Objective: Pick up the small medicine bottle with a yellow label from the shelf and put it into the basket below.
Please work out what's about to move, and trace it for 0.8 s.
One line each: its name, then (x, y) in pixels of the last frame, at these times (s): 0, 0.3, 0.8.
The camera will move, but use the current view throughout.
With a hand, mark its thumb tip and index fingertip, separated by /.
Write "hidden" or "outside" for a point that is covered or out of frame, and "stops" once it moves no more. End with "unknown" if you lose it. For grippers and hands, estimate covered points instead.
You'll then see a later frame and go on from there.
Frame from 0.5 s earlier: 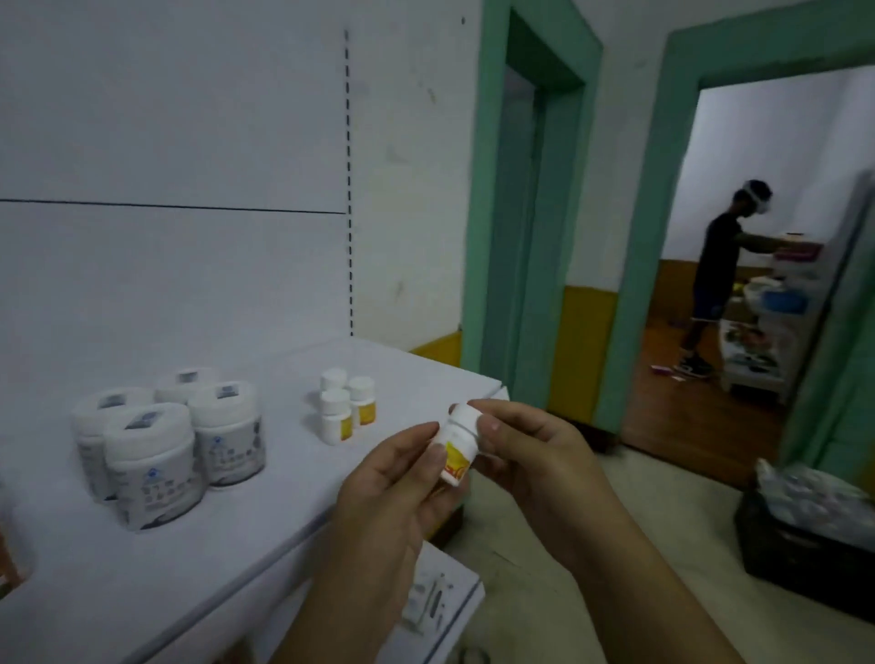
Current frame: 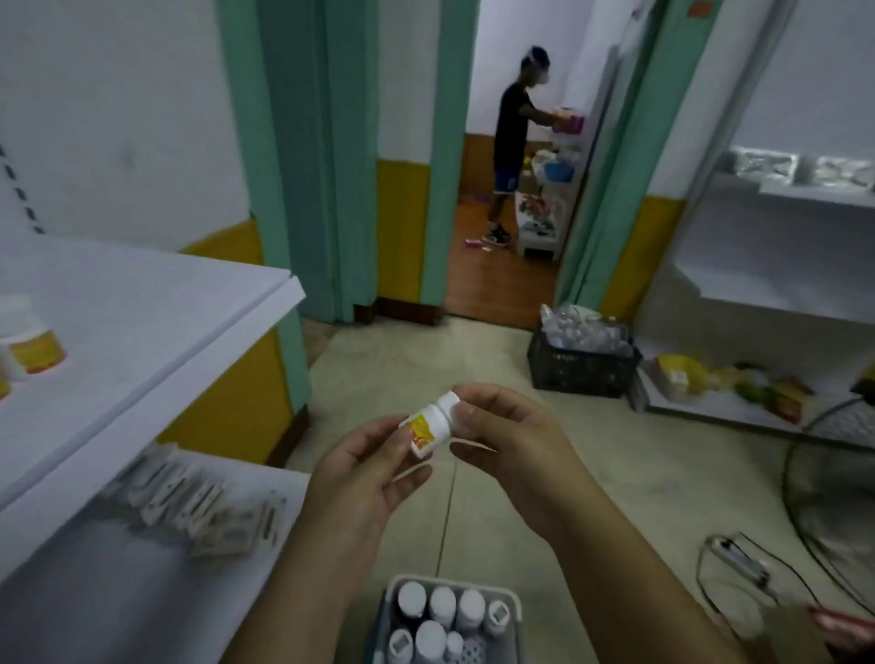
small white medicine bottle with yellow label: (432, 424) (509, 491) (521, 626)
left hand: (406, 430)/(413, 423) (486, 479)/(491, 475) (484, 589)/(478, 591)
right hand: (452, 409)/(445, 396) (529, 491)/(524, 478) (525, 625)/(525, 629)

